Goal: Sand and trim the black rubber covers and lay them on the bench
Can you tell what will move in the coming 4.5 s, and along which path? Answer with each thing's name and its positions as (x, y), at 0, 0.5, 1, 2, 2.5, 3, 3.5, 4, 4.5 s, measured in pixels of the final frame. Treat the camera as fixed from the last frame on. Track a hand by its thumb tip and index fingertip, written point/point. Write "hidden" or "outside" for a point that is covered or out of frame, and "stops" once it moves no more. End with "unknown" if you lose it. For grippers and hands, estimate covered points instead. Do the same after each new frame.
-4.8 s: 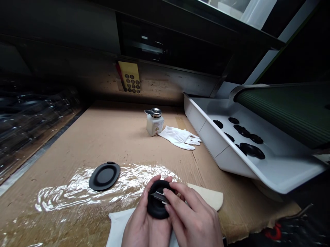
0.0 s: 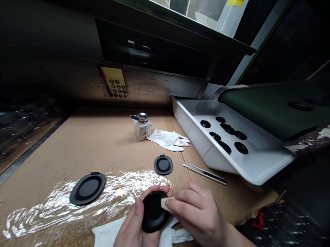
beige sanding pad: (171, 205) (171, 212) (176, 208) (148, 221) (153, 213) (150, 200) (158, 208) (180, 198) (158, 225)
left hand: (139, 194)/(154, 187) (140, 194)/(155, 188) (149, 196)/(155, 187) (133, 196)/(154, 190) (133, 194)/(153, 186) (136, 194)/(153, 187) (133, 195)/(153, 186) (131, 195)/(151, 185) (138, 197)/(156, 189)
right hand: (175, 208)/(165, 201) (176, 220)/(168, 213) (182, 214)/(173, 210) (152, 221)/(145, 221) (156, 221)/(151, 210) (151, 208)/(145, 200) (160, 212)/(155, 205) (179, 208)/(173, 200) (164, 235)/(160, 222)

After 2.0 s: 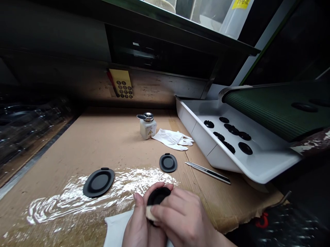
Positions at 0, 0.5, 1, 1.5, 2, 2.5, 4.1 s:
black rubber cover: (157, 202) (157, 203) (157, 204) (158, 204) (160, 204) (163, 203) (164, 208)
beige sanding pad: (154, 214) (160, 207) (158, 194) (164, 202) (186, 194) (167, 217) (176, 197)
left hand: (141, 190)/(161, 184) (141, 188)/(160, 181) (144, 187)/(160, 182) (141, 188)/(159, 181) (140, 189)/(158, 180) (146, 190)/(163, 184) (151, 188)/(167, 182)
right hand: (160, 212)/(153, 212) (164, 211)/(159, 202) (159, 200)/(153, 193) (167, 204)/(163, 197) (185, 202)/(179, 194) (172, 224)/(167, 213) (183, 197)/(174, 199)

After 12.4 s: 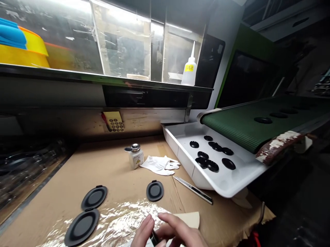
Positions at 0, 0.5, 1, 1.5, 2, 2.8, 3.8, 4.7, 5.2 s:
beige sanding pad: (186, 221) (188, 218) (164, 232) (164, 229) (165, 230) outside outside (143, 227) (136, 240)

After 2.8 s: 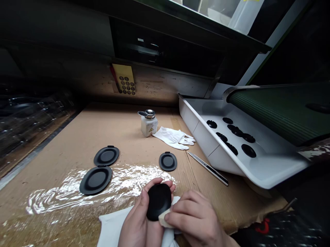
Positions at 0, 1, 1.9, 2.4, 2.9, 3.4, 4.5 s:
beige sanding pad: (167, 219) (160, 222) (153, 190) (146, 201) (164, 198) (176, 195) (192, 171)
left hand: (145, 186)/(159, 180) (140, 187)/(160, 181) (140, 187)/(159, 180) (137, 189)/(162, 183) (139, 185)/(161, 178) (139, 186)/(161, 181) (144, 187)/(160, 181)
right hand: (174, 223)/(164, 218) (168, 219)/(158, 219) (158, 201)/(151, 191) (157, 207)/(150, 201) (167, 203)/(161, 193) (185, 204)/(174, 198) (195, 175)/(188, 169)

